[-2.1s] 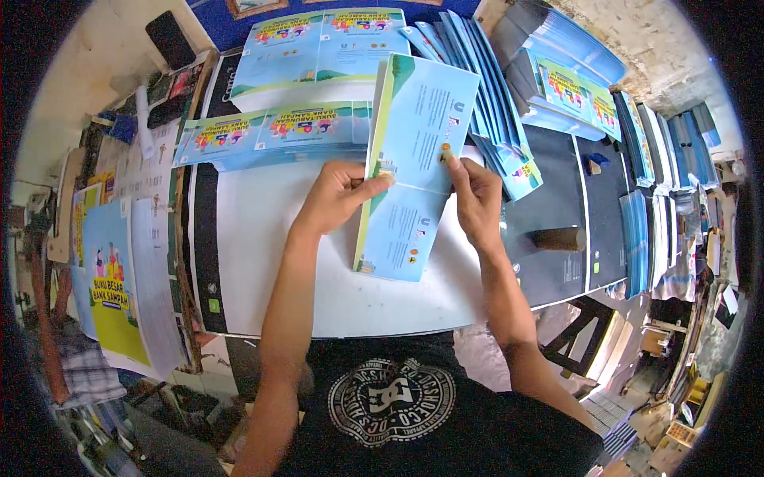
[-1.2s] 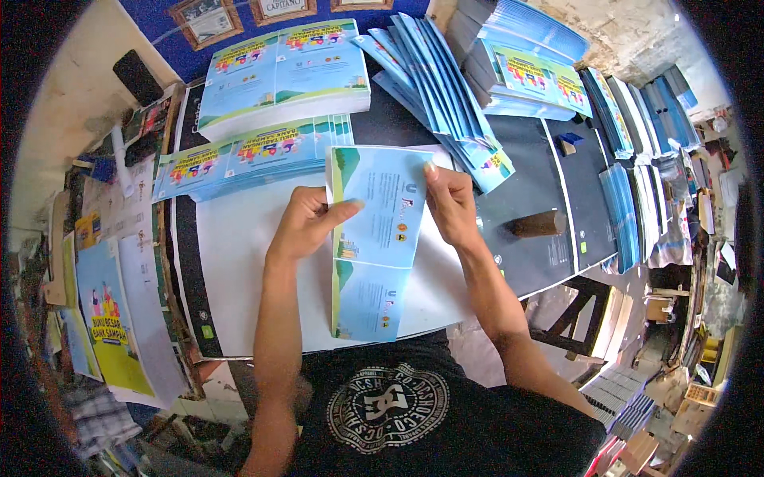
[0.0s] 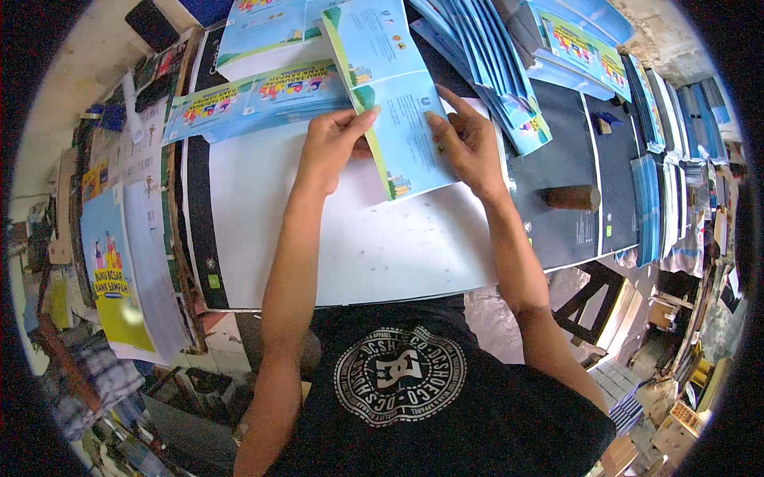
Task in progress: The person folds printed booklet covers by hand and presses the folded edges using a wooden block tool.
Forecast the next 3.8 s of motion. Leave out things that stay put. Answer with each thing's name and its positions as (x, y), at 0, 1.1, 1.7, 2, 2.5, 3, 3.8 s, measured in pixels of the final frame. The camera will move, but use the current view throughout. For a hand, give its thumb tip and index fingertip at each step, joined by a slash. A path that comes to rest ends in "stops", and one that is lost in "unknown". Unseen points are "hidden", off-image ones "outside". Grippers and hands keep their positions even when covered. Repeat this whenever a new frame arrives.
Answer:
blue printed booklet cover: (388, 86) (422, 71) (434, 143) (432, 191) (438, 176) (441, 166) (437, 161)
left hand: (374, 112)/(380, 117) (378, 105)/(400, 118) (397, 175)/(399, 179) (398, 207)/(400, 215) (409, 178)/(407, 178) (409, 176)/(407, 181) (414, 166)/(413, 170)
right hand: (430, 123)/(437, 91) (458, 104)/(463, 88) (408, 161)/(439, 104) (414, 219)/(423, 171) (422, 195)/(442, 148) (407, 259)/(426, 180) (452, 256)/(442, 235)

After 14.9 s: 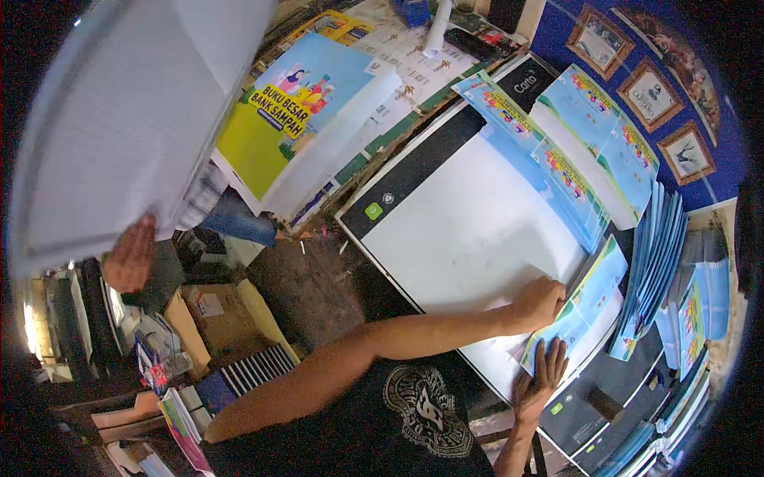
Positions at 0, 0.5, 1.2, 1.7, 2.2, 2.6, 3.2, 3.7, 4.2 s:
blue printed booklet cover: (581, 306) (580, 308) (580, 308) (582, 309) (580, 308) (477, 119) (569, 306) stops
left hand: (558, 303)/(557, 302) (558, 304)/(556, 303) (556, 303)/(555, 302) (555, 303)/(554, 303) (554, 301)/(552, 302) (554, 304)/(552, 305) (549, 293)/(544, 295) stops
right hand: (527, 366)/(544, 341) (525, 367)/(542, 343) (526, 368)/(541, 343) (528, 373)/(538, 348) (525, 370)/(539, 346) (521, 378)/(533, 352) (509, 374)/(529, 348) (504, 373)/(521, 351) (504, 372)/(523, 350)

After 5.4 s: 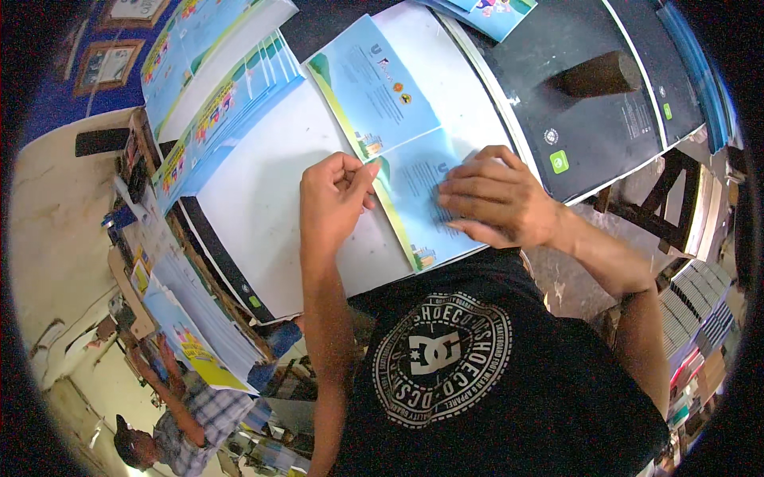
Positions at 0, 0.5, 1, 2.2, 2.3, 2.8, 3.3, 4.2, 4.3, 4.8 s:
wooden block tool: (599, 75) (599, 75) (599, 75) (604, 59) (564, 59) (401, 69) (384, 39) (477, 192) (471, 184) (508, 224)
left hand: (376, 164)/(368, 181) (365, 161)/(358, 172) (368, 160)/(361, 172) (405, 234)/(363, 133) (408, 233)/(364, 132) (408, 234)/(366, 135) (408, 236)/(362, 135) (433, 80)/(390, 37) (434, 79)/(393, 35) (444, 116)/(386, 70)
right hand: (460, 229)/(448, 204) (426, 169)/(408, 122) (420, 221)/(383, 157) (569, 60)/(610, 31) (532, 77)/(566, 31) (406, 88)/(374, 62) (393, 50)/(359, 31) (482, 208)/(448, 189) (481, 201)/(446, 184) (509, 266)/(481, 238)

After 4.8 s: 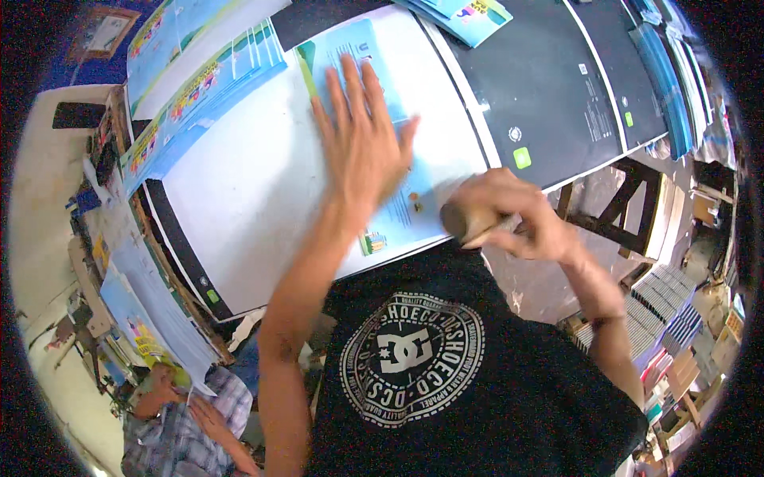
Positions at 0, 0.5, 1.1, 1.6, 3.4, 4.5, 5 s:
blue printed booklet cover: (370, 141) (382, 189) (345, 221) (104, 228) (124, 186) stops
wooden block tool: (473, 217) (445, 139) (441, 38) (537, 90) (536, 83) (549, 72) (572, 71)
left hand: (416, 111)/(367, 64) (452, 260)/(425, 193) (381, 287)/(376, 243) (173, 183)/(209, 171) outside outside (272, 93)/(288, 120)
right hand: (475, 256)/(448, 227) (412, 139)/(422, 133) outside/(434, 8) (558, 66)/(539, 65) (591, 54)/(546, 57) (584, 62)/(555, 49) (595, 55)/(575, 56)

